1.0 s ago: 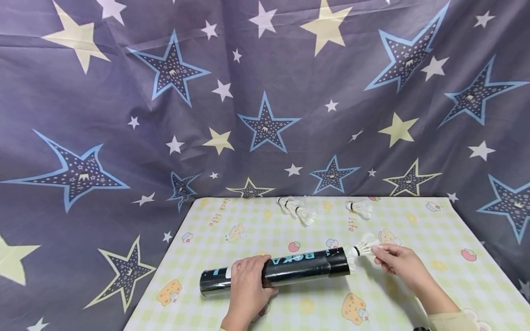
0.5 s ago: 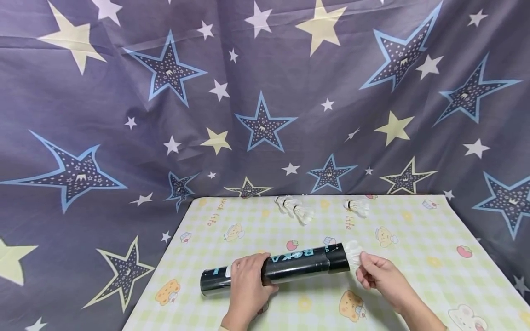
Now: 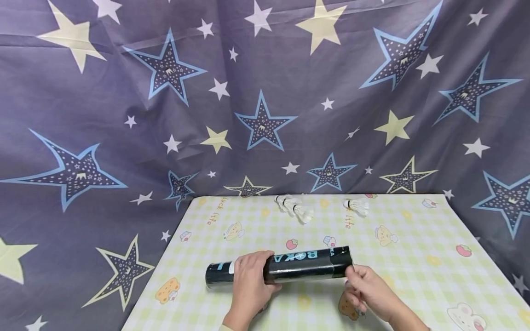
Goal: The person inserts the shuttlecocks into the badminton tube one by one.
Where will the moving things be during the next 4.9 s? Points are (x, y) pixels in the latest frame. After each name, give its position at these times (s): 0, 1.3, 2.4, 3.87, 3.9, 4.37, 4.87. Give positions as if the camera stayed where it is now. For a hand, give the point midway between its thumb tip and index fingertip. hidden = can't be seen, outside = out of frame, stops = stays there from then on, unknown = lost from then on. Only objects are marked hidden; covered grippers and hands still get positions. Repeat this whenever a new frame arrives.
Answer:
black badminton tube: (279, 268) (269, 278) (267, 270) (261, 276) (261, 276) (255, 278) (259, 275)
white shuttlecock: (302, 213) (301, 212) (345, 256) hidden hidden hidden hidden
white shuttlecock: (291, 205) (291, 205) (291, 205) (291, 205) (291, 205) (286, 206) (318, 224)
left hand: (271, 269) (263, 279) (262, 270) (254, 276) (254, 276) (248, 278) (252, 275)
right hand: (338, 277) (292, 211) (340, 249) (290, 210) (287, 208) (280, 208) (319, 225)

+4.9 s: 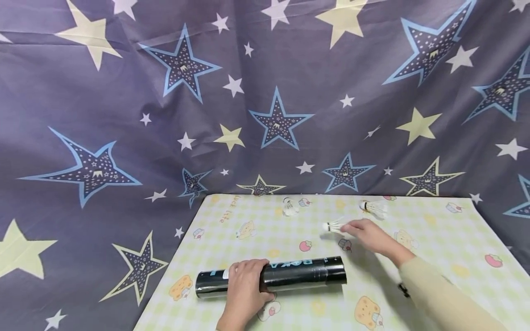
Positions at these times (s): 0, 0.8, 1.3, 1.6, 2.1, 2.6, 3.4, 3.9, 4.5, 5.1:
black badminton tube: (272, 277) (287, 274) (284, 274) (282, 275) (279, 273) (285, 272) (283, 283) (280, 286) (277, 278) (294, 274)
white shuttlecock: (374, 209) (374, 209) (374, 209) (373, 209) (384, 244) (369, 266) hidden hidden hidden hidden
white shuttlecock: (289, 207) (289, 207) (289, 207) (289, 207) (289, 207) (289, 207) (289, 207) (288, 206) (342, 213) hidden
left hand: (265, 277) (279, 274) (278, 273) (276, 274) (273, 273) (280, 272) (278, 282) (273, 286) (270, 278) (284, 274)
right hand: (335, 228) (347, 267) unknown

